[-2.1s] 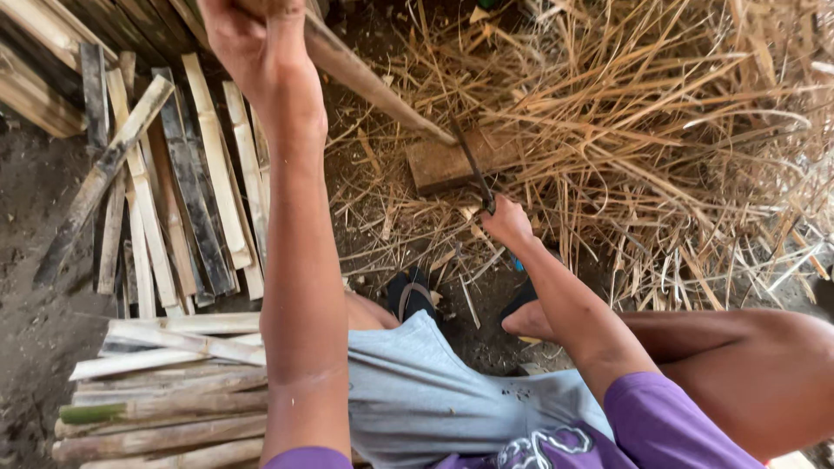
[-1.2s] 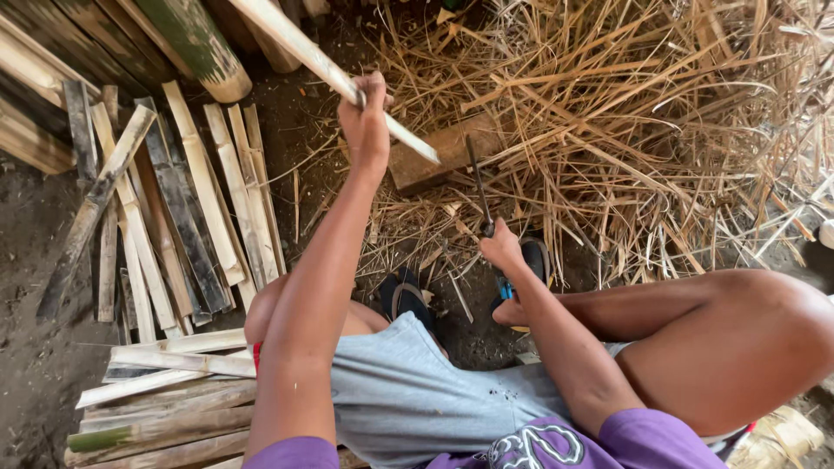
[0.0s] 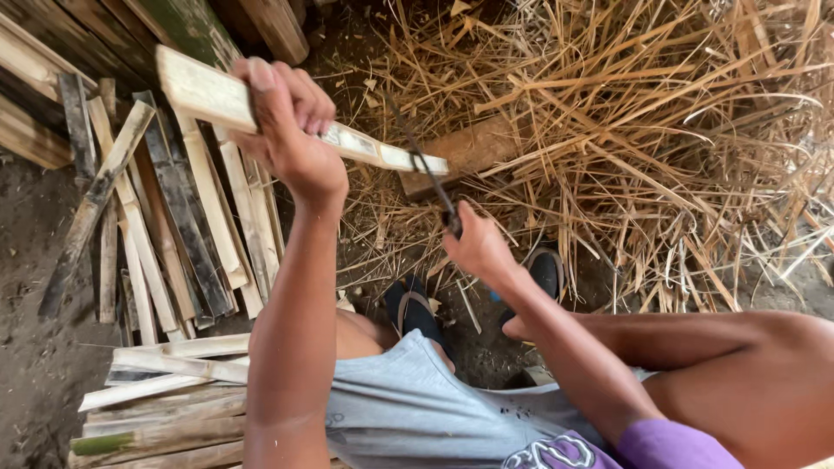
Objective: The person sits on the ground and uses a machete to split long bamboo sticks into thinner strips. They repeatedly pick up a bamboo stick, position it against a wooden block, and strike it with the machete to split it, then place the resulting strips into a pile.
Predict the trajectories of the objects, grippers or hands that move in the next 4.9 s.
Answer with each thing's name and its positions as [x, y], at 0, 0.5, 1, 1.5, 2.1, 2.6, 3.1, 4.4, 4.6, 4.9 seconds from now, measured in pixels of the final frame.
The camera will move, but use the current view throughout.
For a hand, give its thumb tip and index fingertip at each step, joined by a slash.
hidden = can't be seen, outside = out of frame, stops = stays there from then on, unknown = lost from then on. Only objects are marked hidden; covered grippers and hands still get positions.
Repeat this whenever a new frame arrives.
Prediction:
machete: [425, 165] [397, 162] [469, 189] [460, 179] [448, 177] [467, 199] [436, 162] [420, 137] [429, 149] [453, 165]
thick pale bamboo strip: [319, 133] [313, 139] [323, 124] [306, 123] [282, 127] [283, 126] [286, 105] [281, 130] [268, 134] [273, 128]
left hand: [268, 71]/[284, 88] [261, 79]/[281, 93] [285, 82]/[327, 81] [260, 56]/[296, 94] [257, 56]/[284, 95] [261, 44]/[277, 44] [276, 26]/[286, 35] [352, 68]/[338, 85] [340, 61]/[320, 62] [284, 42]/[275, 46]
right hand: [454, 230]/[465, 210] [437, 227]/[444, 210] [479, 236]/[490, 222] [463, 228]/[478, 197] [451, 216]/[461, 198] [465, 244]/[475, 239] [453, 221]/[471, 190] [448, 224]/[462, 208] [448, 230]/[455, 211] [463, 222]/[476, 205]

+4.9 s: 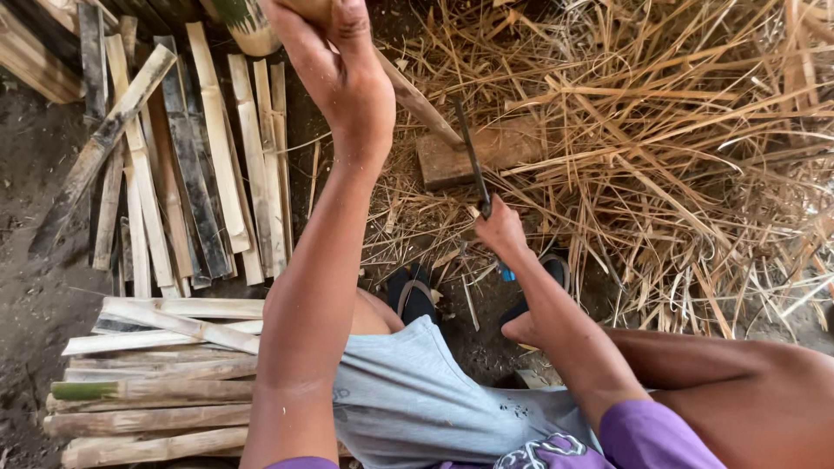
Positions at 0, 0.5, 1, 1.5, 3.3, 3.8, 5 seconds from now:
machete: [472, 159] [461, 161] [280, 173] [219, 330] [452, 121] [456, 180] [428, 137]
thick pale bamboo strip: [378, 65] [372, 74] [178, 211] [187, 386] [158, 362] stops
flat whitish bamboo strip: [283, 163] [283, 163] [283, 163] [283, 163] [399, 105] [421, 166] [450, 66]
left hand: outside/[334, 1] [384, 21]/[359, 29] [82, 153]/[54, 176] [173, 399]/[135, 436] outside outside [297, 31]/[297, 38]
right hand: [474, 217]/[488, 202] [461, 217]/[471, 209] [328, 245]/[336, 229] [285, 336]/[276, 316] [465, 198]/[480, 198] [466, 238]/[482, 223] [452, 222]/[466, 197]

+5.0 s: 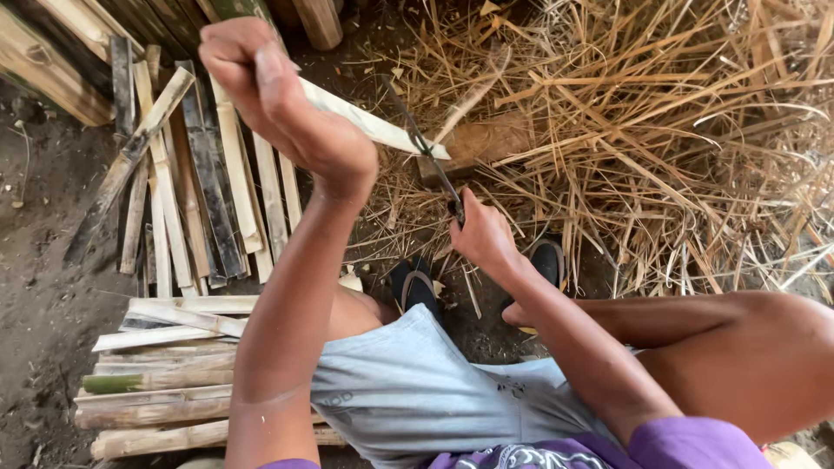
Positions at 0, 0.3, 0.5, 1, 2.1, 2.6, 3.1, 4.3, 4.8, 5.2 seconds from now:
machete: [425, 150] [371, 140] [441, 173] [457, 181] [404, 140] [426, 160] [461, 179] [397, 143] [402, 154] [437, 172]
flat whitish bamboo strip: [341, 113] [337, 120] [336, 123] [312, 132] [368, 150] [345, 146] [295, 104] [370, 140] [337, 133] [339, 139]
left hand: [275, 67]/[277, 74] [253, 77]/[263, 75] [241, 69]/[256, 70] [178, 64]/[187, 48] [323, 125]/[295, 114] [275, 111]/[247, 95] [145, 44]/[186, 31] [259, 78]/[320, 132] [181, 58]/[248, 108] [196, 66]/[266, 103]
right hand: [453, 231]/[466, 206] [444, 236]/[454, 224] [453, 226]/[464, 207] [461, 221]/[475, 197] [449, 239]/[461, 221] [457, 238]/[467, 211] [476, 236]/[491, 215] [463, 252]/[476, 237] [469, 224]/[472, 207] [471, 235]/[475, 221]

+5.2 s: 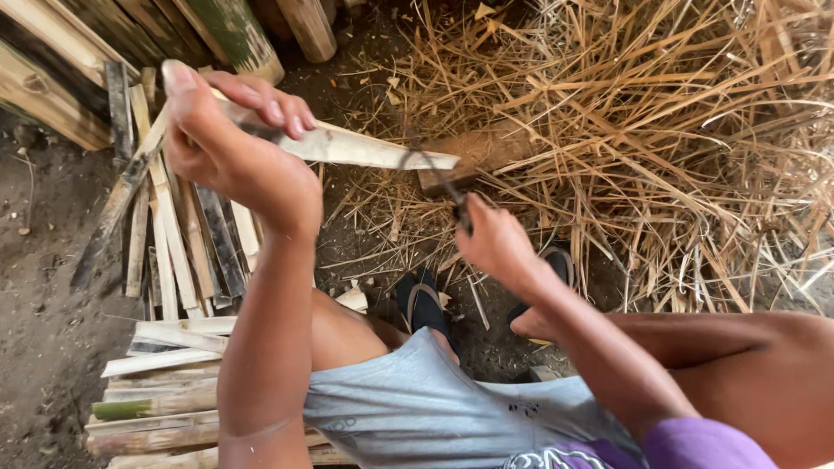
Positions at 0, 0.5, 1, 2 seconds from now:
machete: [437, 172] [371, 154] [410, 158] [408, 132]
flat whitish bamboo strip: [332, 145] [347, 147] [322, 133] [347, 106]
left hand: [173, 82]/[250, 115] [187, 98]/[273, 128] [130, 72]/[207, 96] [313, 69]/[295, 75]
right hand: [472, 235]/[476, 220] [442, 246]/[454, 229] [452, 223]/[461, 202] [460, 241]/[472, 231]

